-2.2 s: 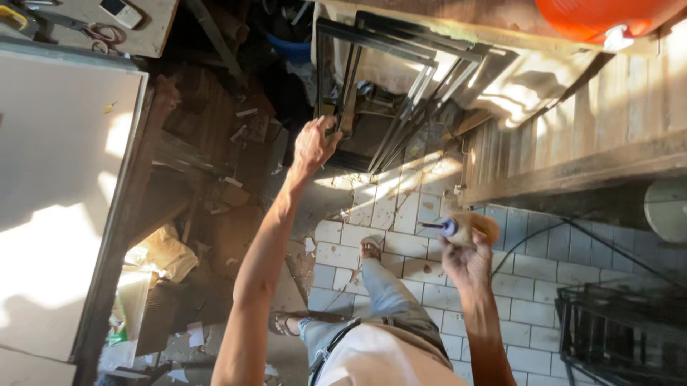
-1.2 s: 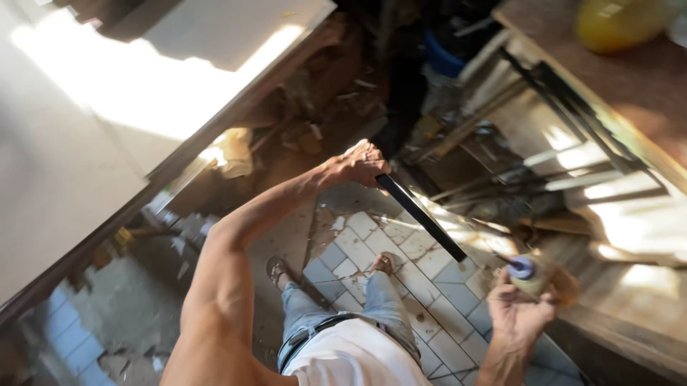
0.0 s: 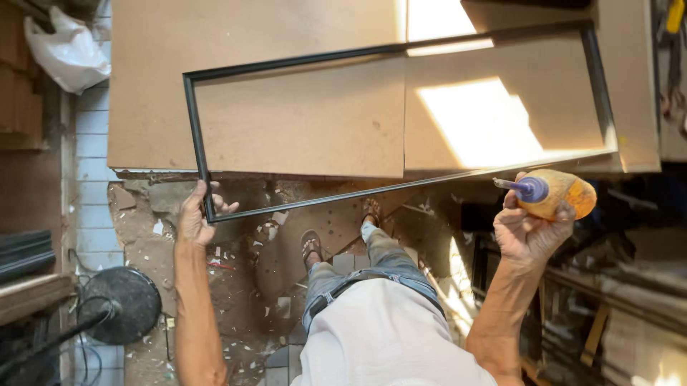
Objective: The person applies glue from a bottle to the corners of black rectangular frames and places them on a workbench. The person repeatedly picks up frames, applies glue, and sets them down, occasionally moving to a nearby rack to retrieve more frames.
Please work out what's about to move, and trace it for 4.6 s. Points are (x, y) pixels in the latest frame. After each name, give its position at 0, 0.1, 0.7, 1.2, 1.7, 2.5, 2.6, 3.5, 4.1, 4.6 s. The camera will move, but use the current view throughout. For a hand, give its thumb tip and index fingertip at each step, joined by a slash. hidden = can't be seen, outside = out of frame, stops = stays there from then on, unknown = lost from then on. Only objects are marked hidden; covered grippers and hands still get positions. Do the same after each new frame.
yellow glue bottle with purple nozzle: (552, 194) (550, 167) (437, 89) (272, 93) (227, 119) (228, 141) (227, 129) outside (274, 47) (435, 65)
black rectangular frame: (403, 118) (402, 110) (370, 109) (321, 107) (302, 122) (304, 122) (303, 122) (313, 118) (333, 117) (364, 142)
left hand: (198, 182)/(209, 189) (193, 191)/(204, 195) (205, 179)/(174, 179) (207, 179)/(186, 172) (204, 186)/(182, 178) (211, 194)/(187, 186) (212, 193)/(189, 185) (213, 194)/(190, 188) (240, 200)/(227, 185) (254, 210)/(254, 200)
right hand: (560, 203)/(542, 177) (560, 174)/(541, 152) (435, 94)/(432, 79) (271, 111)/(266, 91) (233, 134)/(228, 120) (230, 160)/(219, 129) (227, 147)/(218, 119) (198, 12)/outside (257, 62)/(258, 21) (414, 70)/(436, 49)

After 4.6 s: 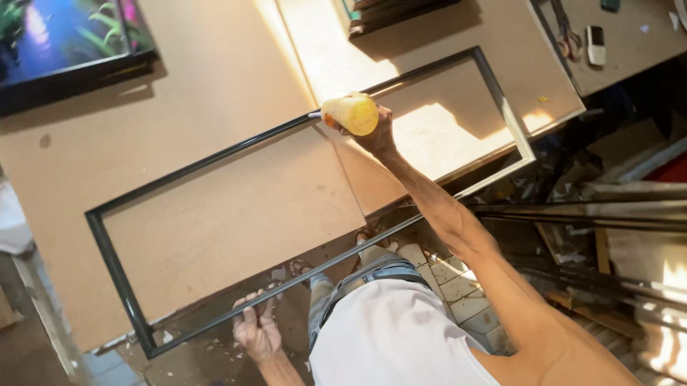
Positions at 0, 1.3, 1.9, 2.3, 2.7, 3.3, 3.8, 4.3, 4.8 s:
yellow glue bottle with purple nozzle: (350, 114) (551, 141) (476, 159) (297, 226) (130, 301) (383, 193) (524, 135) (429, 142) (414, 201)
black rectangular frame: (320, 195) (300, 194) (306, 200) (304, 195) (300, 184) (316, 174) (324, 167) (330, 157) (331, 206)
left hand: (248, 310)/(243, 300) (235, 311)/(234, 309) (240, 308)/(232, 305) (242, 302)/(243, 288) (249, 286)/(252, 276) (239, 303)/(245, 288) (170, 323)/(191, 299) (101, 333)/(135, 307) (147, 346)/(168, 341)
right hand: (334, 125)/(345, 101) (527, 142)/(554, 118) (482, 173)/(468, 140) (304, 250)/(284, 220) (141, 290)/(125, 278) (396, 173)/(372, 188) (527, 137)/(517, 127) (439, 145)/(415, 135) (417, 209)/(407, 188)

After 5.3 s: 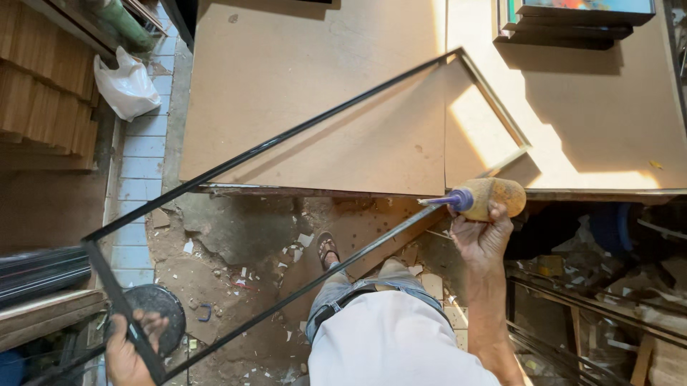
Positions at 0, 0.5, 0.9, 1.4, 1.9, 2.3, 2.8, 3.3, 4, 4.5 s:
yellow glue bottle with purple nozzle: (487, 199) (534, 233) (583, 276) (559, 296) (532, 323) (543, 374) outside outside outside outside
black rectangular frame: (317, 209) (353, 148) (427, 100) (430, 84) stops
black rectangular frame: hidden hidden hidden hidden hidden (638, 364) (638, 364) (649, 362) (541, 338) (438, 292)
left hand: (113, 313)/(138, 314) (273, 323)/(292, 314) (406, 244)/(409, 242) (409, 246)/(412, 243) (401, 219)/(401, 210) (412, 204)/(419, 182) (619, 357)/(667, 350) outside (527, 331)/(517, 314) (348, 314)/(345, 316)
right hand: (489, 204)/(491, 202) (534, 240)/(530, 228) (583, 277)/(581, 273) (565, 301)/(553, 279) (544, 335)/(525, 308) outside/(537, 357) outside outside outside outside/(677, 356)

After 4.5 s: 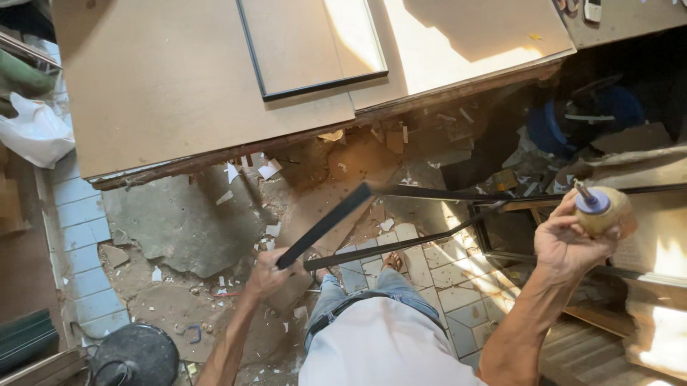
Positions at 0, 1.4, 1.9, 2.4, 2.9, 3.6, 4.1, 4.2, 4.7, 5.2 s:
yellow glue bottle with purple nozzle: (603, 212) (411, 87) (335, 76) (356, 60) (333, 49) (209, 130) (195, 160) (195, 160) (202, 161) (188, 118)
black rectangular frame: (392, 223) (344, 148) (326, 136) (335, 140) (336, 120) (301, 115) (289, 122) stops
left hand: (299, 262)/(297, 266) (151, 249)/(138, 239) (180, 241)/(147, 235) (184, 235)/(151, 234) (190, 216)/(153, 218) (208, 216)/(173, 220) (208, 219)/(179, 221) stops
right hand: (622, 223)/(591, 187) (416, 88)/(413, 82) (338, 79)/(324, 72) (359, 64)/(349, 62) (332, 60)/(326, 52) (217, 149)/(199, 130) (207, 176)/(180, 152) (207, 179)/(181, 151) (212, 179)/(188, 153) (193, 137)/(179, 111)

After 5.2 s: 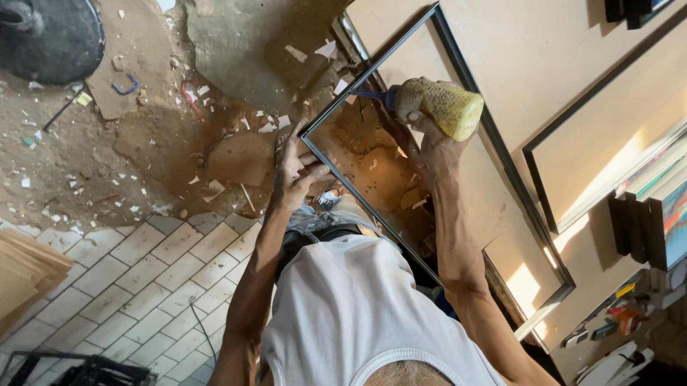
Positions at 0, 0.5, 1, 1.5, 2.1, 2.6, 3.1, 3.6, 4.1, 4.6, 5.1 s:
yellow glue bottle with purple nozzle: (437, 107) (504, 43) (478, 121) (524, 238) (569, 322) (536, 355) (510, 372) (485, 299) (398, 156) (382, 136) (505, 264)
black rectangular frame: (442, 177) (458, 180) (482, 201) (456, 218) (420, 185) (428, 195) (434, 198) (450, 199) (488, 223) (492, 216) (487, 227)
left hand: (328, 167)/(303, 121) (323, 168)/(315, 140) (323, 182)/(320, 155) (294, 161)/(295, 142) (287, 120)/(286, 111) (276, 128)/(275, 126) (283, 130)/(279, 121) (305, 154)/(302, 138) (339, 167)/(343, 155) (341, 171)/(342, 157) (322, 142)/(329, 130)
right hand: (417, 120)/(440, 91) (494, 45)/(515, 26) (452, 114)/(494, 100) (509, 224)/(542, 230) (568, 312)/(578, 319) (527, 344)/(549, 350) (498, 361)/(517, 362) (469, 305)/(486, 286) (391, 177)/(396, 151) (366, 150)/(382, 126) (495, 267)/(503, 262)

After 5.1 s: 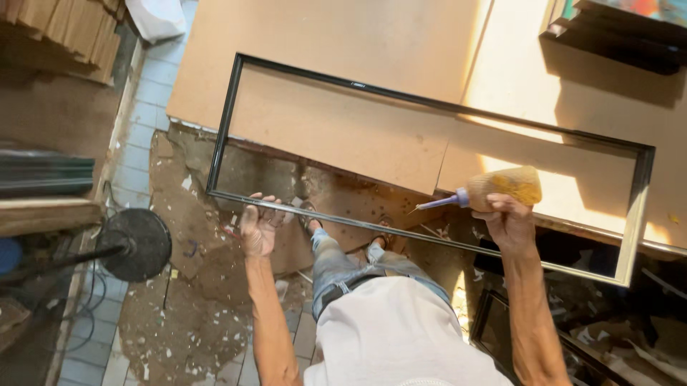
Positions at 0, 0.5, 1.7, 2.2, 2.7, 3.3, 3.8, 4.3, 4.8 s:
yellow glue bottle with purple nozzle: (501, 190) (525, 226) (496, 210) (537, 229) (509, 261) (453, 220) (469, 272) outside outside
black rectangular frame: (432, 169) (435, 172) (340, 133) (448, 35) outside outside outside outside hidden
left hand: (249, 205)/(258, 192) (181, 135)/(237, 159) (227, 302)/(241, 303) (406, 210)/(390, 197) (400, 184)/(404, 176) (288, 172)/(293, 172) (343, 195)/(346, 196) (498, 340)/(497, 336) outside
right hand: (493, 200)/(499, 190) (517, 233)/(524, 210) (495, 223)/(493, 211) (534, 234)/(535, 215) (512, 266)/(508, 246) (464, 226)/(448, 200) (487, 281)/(458, 252) outside outside

